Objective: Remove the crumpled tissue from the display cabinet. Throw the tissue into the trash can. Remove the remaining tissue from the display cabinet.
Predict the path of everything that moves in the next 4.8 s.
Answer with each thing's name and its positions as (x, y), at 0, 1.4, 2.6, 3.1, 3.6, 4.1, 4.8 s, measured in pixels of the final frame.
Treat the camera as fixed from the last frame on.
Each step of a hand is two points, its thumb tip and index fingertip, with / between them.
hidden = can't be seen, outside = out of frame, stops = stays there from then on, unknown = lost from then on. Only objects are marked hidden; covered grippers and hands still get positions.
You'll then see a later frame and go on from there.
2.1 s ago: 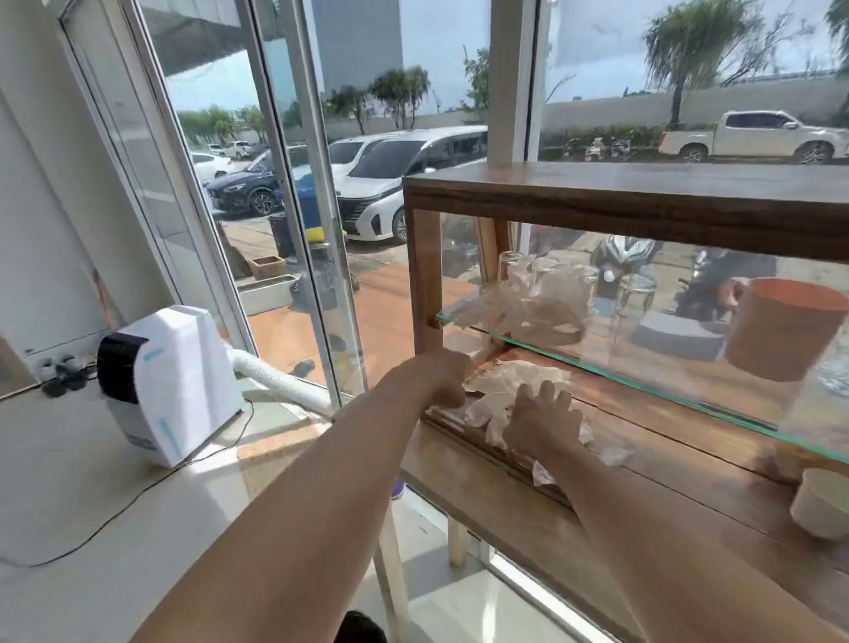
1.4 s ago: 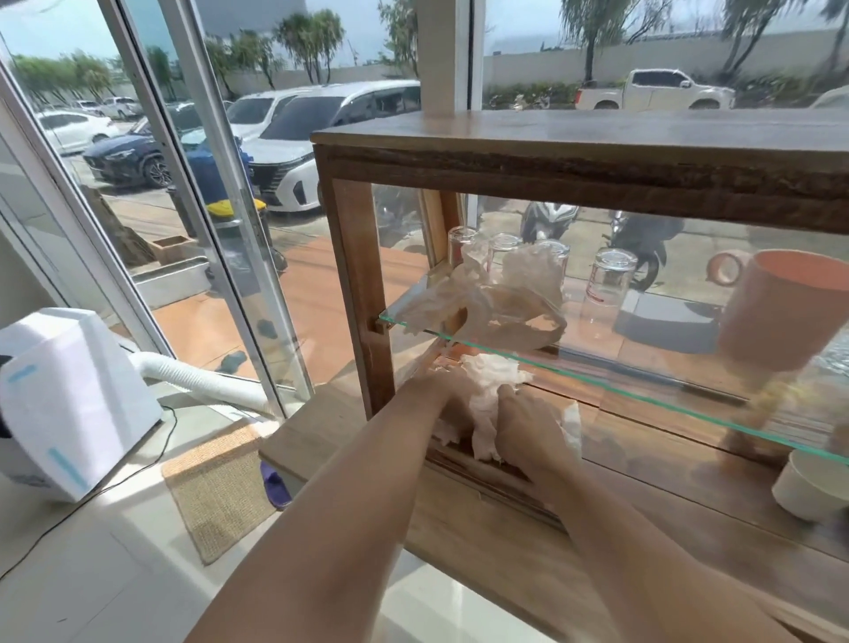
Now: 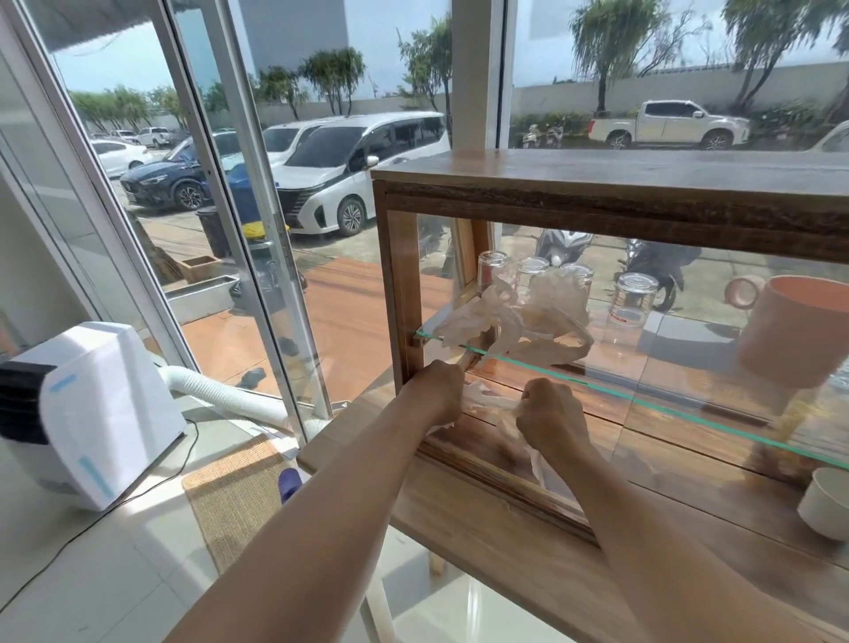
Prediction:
crumpled white tissue: (491, 404) (253, 572) outside outside outside stops
left hand: (451, 399)/(450, 390) (200, 602)/(178, 615) outside outside (217, 623)/(213, 638) (257, 439)/(236, 459) (515, 326)/(506, 270)
right hand: (527, 413)/(521, 412) (270, 557)/(266, 560) outside outside (254, 599)/(262, 604) (292, 429)/(302, 436) (542, 320)/(527, 278)

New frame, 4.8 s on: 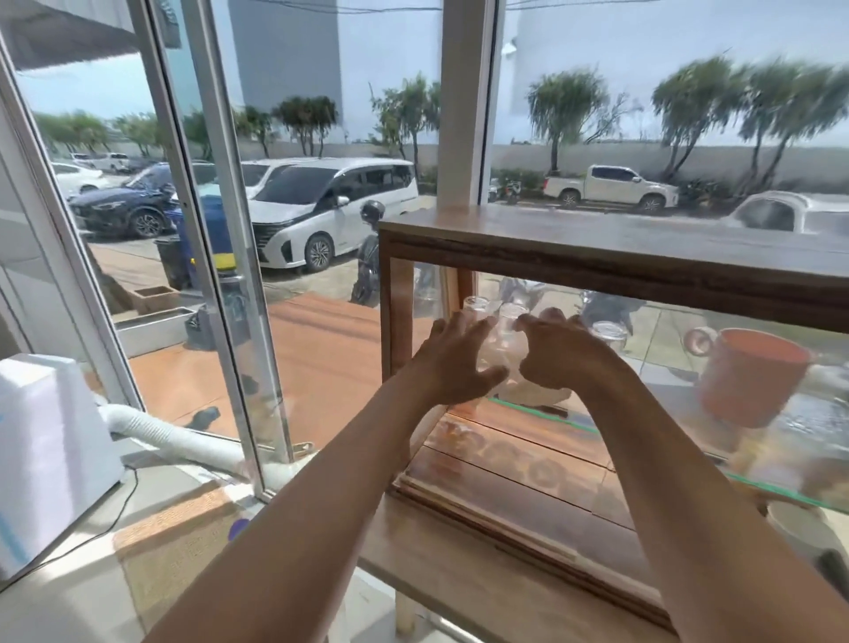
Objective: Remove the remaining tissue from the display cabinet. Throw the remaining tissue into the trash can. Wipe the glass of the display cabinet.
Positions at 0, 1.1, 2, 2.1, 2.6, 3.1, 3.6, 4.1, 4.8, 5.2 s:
crumpled white tissue: (515, 365) (362, 409) outside outside outside outside outside outside hidden hidden
left hand: (505, 368)/(494, 315) (335, 396)/(312, 420) outside outside outside outside outside (130, 545)/(129, 566) (654, 477)/(612, 399) outside
right hand: (530, 363)/(514, 323) (386, 416)/(383, 404) outside outside outside outside outside (184, 546)/(195, 533) (738, 500)/(732, 464) outside

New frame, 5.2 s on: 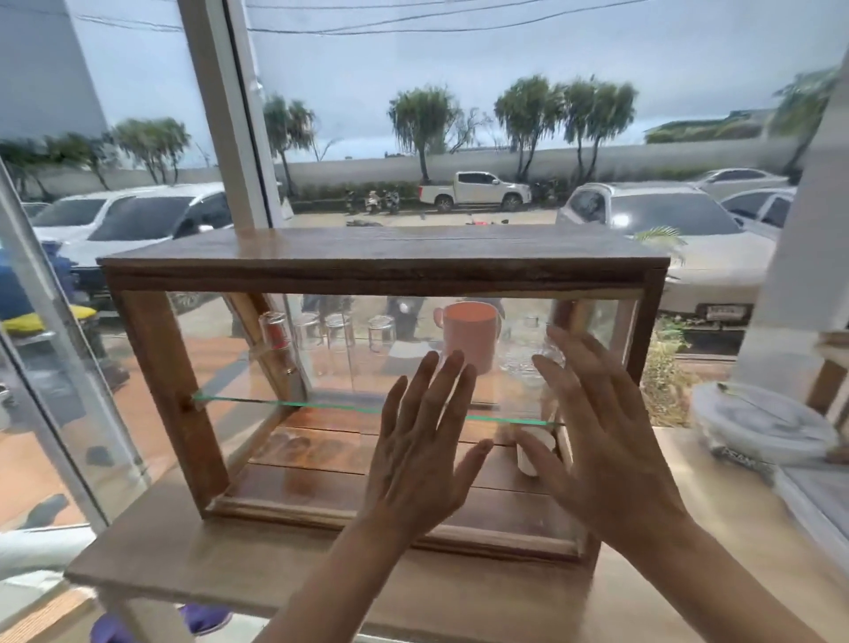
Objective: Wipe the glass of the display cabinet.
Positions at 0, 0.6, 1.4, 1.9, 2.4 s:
sliding glass cabinet door: (471, 414) (491, 414) (375, 417) (310, 412) (285, 413)
left hand: (487, 436)/(462, 364) (478, 456)/(463, 365) (368, 442)/(345, 355) (308, 435)/(278, 351) (278, 432)/(247, 352)
right hand: (519, 428)/(539, 362) (534, 448)/(525, 358) (413, 445)/(398, 357) (361, 428)/(328, 351) (310, 438)/(290, 357)

